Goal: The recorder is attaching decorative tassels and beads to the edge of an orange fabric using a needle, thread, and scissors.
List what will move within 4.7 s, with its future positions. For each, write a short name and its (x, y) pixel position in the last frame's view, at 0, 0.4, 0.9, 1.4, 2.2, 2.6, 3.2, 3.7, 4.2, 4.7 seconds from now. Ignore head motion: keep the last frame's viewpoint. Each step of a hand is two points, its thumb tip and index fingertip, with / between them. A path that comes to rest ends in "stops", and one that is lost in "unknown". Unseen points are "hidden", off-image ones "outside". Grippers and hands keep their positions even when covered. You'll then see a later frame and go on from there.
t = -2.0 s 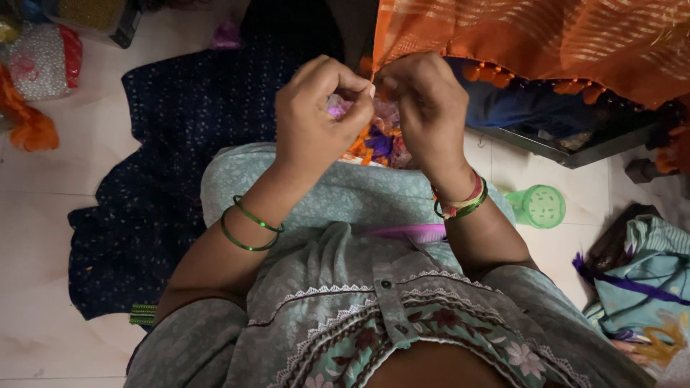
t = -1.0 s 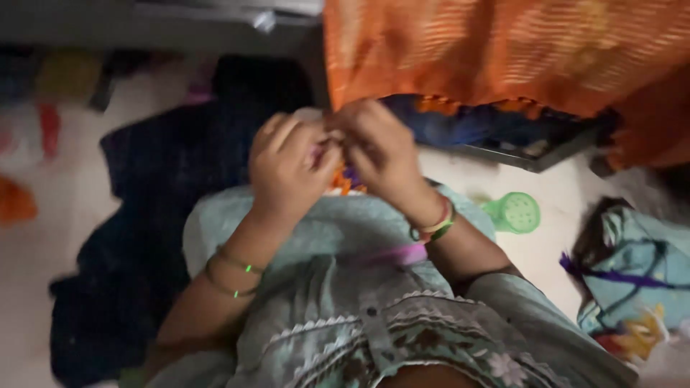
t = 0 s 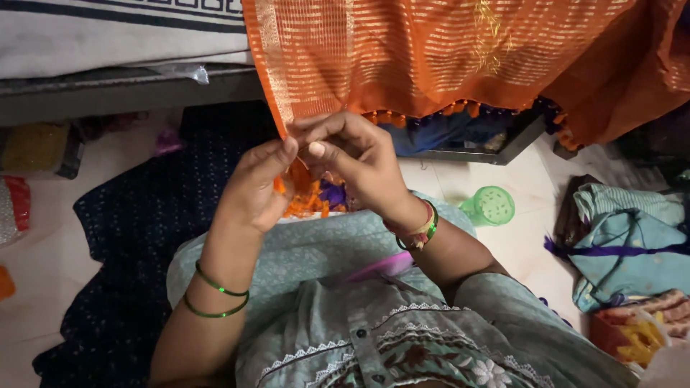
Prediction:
orange fabric with gold stripes: (442, 56) (441, 62) (436, 63) (424, 67) (416, 75) (419, 71) (292, 112) (424, 61) stops
sewing needle: (303, 164) (310, 143) (318, 133) (325, 124) hidden hidden (501, 178) hidden hidden hidden
orange tassel thread bundle: (295, 178) (292, 171) (293, 151) (303, 143) (294, 167) (324, 132) (271, 150) (264, 126) stops
short orange thread scrap: hidden hidden hidden hidden (392, 220) (392, 220) (392, 220) (392, 220) (339, 222) (325, 227)
left hand: (286, 142)/(309, 145) (287, 149)/(300, 150) (291, 152)/(300, 156) (287, 150)/(307, 137) (285, 151)/(290, 154) (287, 159)/(291, 162) (252, 157)/(254, 157) (265, 177)/(254, 158) (336, 205)/(338, 198) (329, 214)/(330, 210)
right hand: (317, 145)/(313, 138) (323, 141)/(320, 134) (319, 132)/(325, 128) (332, 109)/(342, 105) (349, 138)/(359, 135) (383, 128)/(391, 125) (512, 173)/(513, 172) (427, 217)/(422, 209) (368, 213)/(366, 208) (340, 211)/(344, 205)

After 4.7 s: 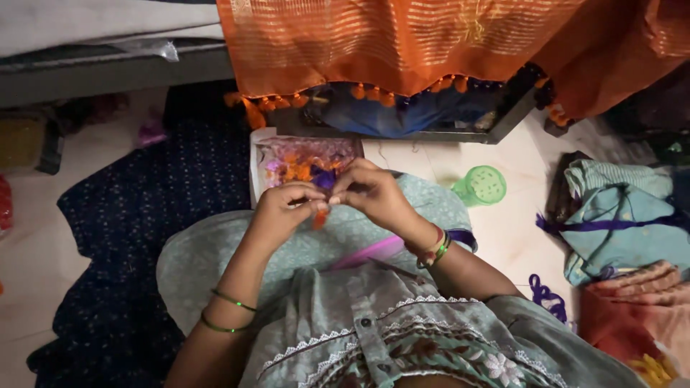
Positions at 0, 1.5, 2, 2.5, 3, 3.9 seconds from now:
orange fabric with gold stripes: (426, 43) (404, 61) (400, 61) (394, 60) (412, 59) (441, 55)
orange tassel thread bundle: (253, 113) (253, 135) (258, 135) (257, 138) (264, 136) hidden
short orange thread scrap: (319, 217) (342, 198) hidden hidden hidden hidden
left hand: (322, 204)/(323, 200) (262, 100)/(253, 104) (264, 133)/(281, 143) (267, 140)/(278, 155) (270, 141)/(274, 149) (266, 152)/(273, 160)
right hand: (334, 201)/(337, 195) (334, 187)/(337, 182) (305, 147)/(307, 144) (293, 130)/(279, 126) (301, 143)/(290, 124) (277, 149)/(270, 144)

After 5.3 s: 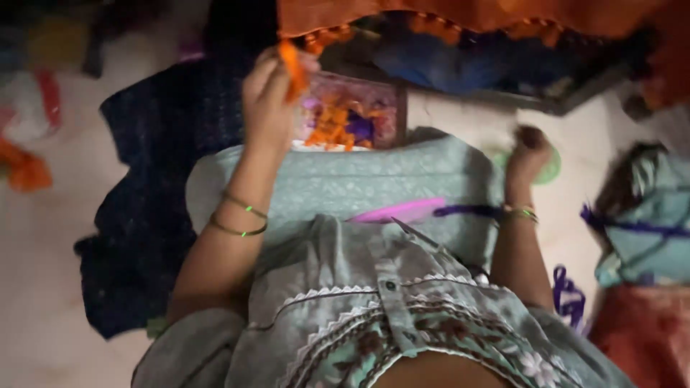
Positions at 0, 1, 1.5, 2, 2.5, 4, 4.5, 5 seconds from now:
orange fabric with gold stripes: (485, 13) (542, 31) (527, 35) (523, 11) outside (516, 5) outside outside
orange tassel thread bundle: (293, 70) (293, 55) (326, 62) (337, 74) (321, 66) (320, 72) (311, 74) (345, 71)
pink comb: (399, 210) (399, 210) (399, 210) (399, 210) (368, 206) (387, 76) (334, 222) (334, 222)
left hand: (283, 66)/(300, 65) (296, 30)/(295, 23) (326, 69)/(318, 65) (327, 61)/(320, 68) (318, 31)/(327, 44) (322, 57)/(327, 67) (314, 81)/(326, 93) (314, 81)/(312, 56)
right hand: (511, 138)/(510, 126) (533, 132)/(535, 131) (344, 30)/(318, 32) (369, 82)/(369, 85) (354, 217)/(345, 212) (354, 106)/(344, 76) (341, 127)/(332, 113) (331, 75)/(321, 74)

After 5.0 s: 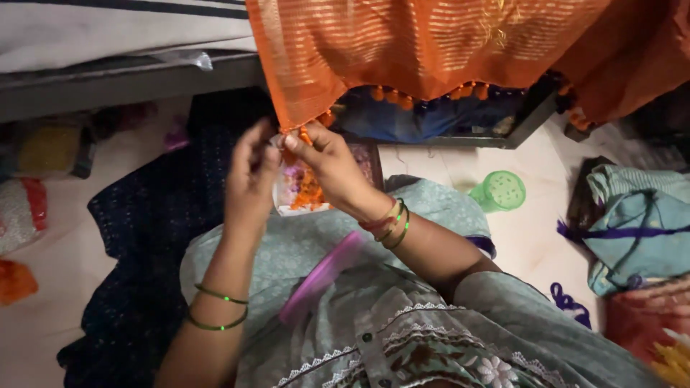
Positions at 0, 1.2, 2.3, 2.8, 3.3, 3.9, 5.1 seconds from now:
orange fabric with gold stripes: (442, 43) (429, 45) (429, 38) (428, 47) (426, 41) (427, 50) (425, 57)
orange tassel thread bundle: (302, 136) (282, 149) (271, 152) (275, 151) (270, 155) (276, 155) (277, 158)
left hand: (275, 150)/(270, 129) (279, 141)/(286, 139) (271, 133)/(277, 131) (275, 134)/(278, 132) stops
right hand: (290, 142)/(281, 142) (288, 143)/(287, 142) (389, 122)/(384, 113) unknown

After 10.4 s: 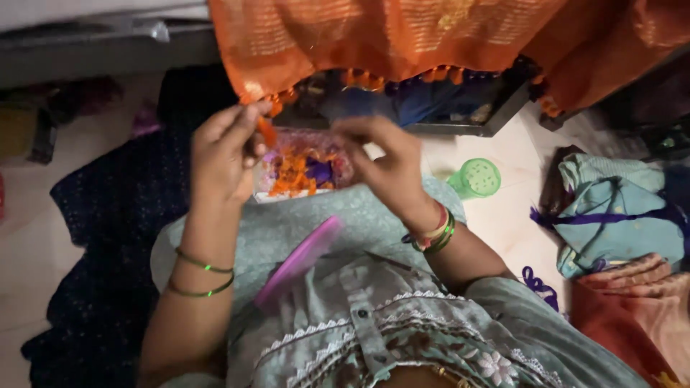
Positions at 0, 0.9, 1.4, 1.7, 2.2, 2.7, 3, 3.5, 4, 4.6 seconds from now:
orange fabric with gold stripes: (415, 36) (443, 27) (446, 23) (434, 24) (444, 24) (453, 24) (450, 23) (456, 23) (432, 36) (423, 39)
orange tassel thread bundle: (266, 131) (292, 119) (291, 118) (271, 118) (290, 126) (296, 121) (293, 128) (294, 130) (297, 123) (295, 117)
left hand: (252, 110)/(265, 106) (281, 101)/(291, 99) (277, 103)/(284, 97) (247, 97)/(258, 98) (272, 103)/(283, 101) (282, 106)/(293, 101) (281, 104)/(293, 106) (284, 106)/(294, 109) (282, 99)/(295, 101) (281, 92)/(294, 92)
right hand: (343, 152)/(335, 137) (330, 147)/(322, 132) (351, 153)/(341, 142) (462, 136)/(464, 126) (371, 127)/(369, 114) (309, 151)/(287, 116) (334, 160)/(325, 150) (347, 122)/(345, 106) (308, 165)/(289, 128) (328, 170)/(322, 137)

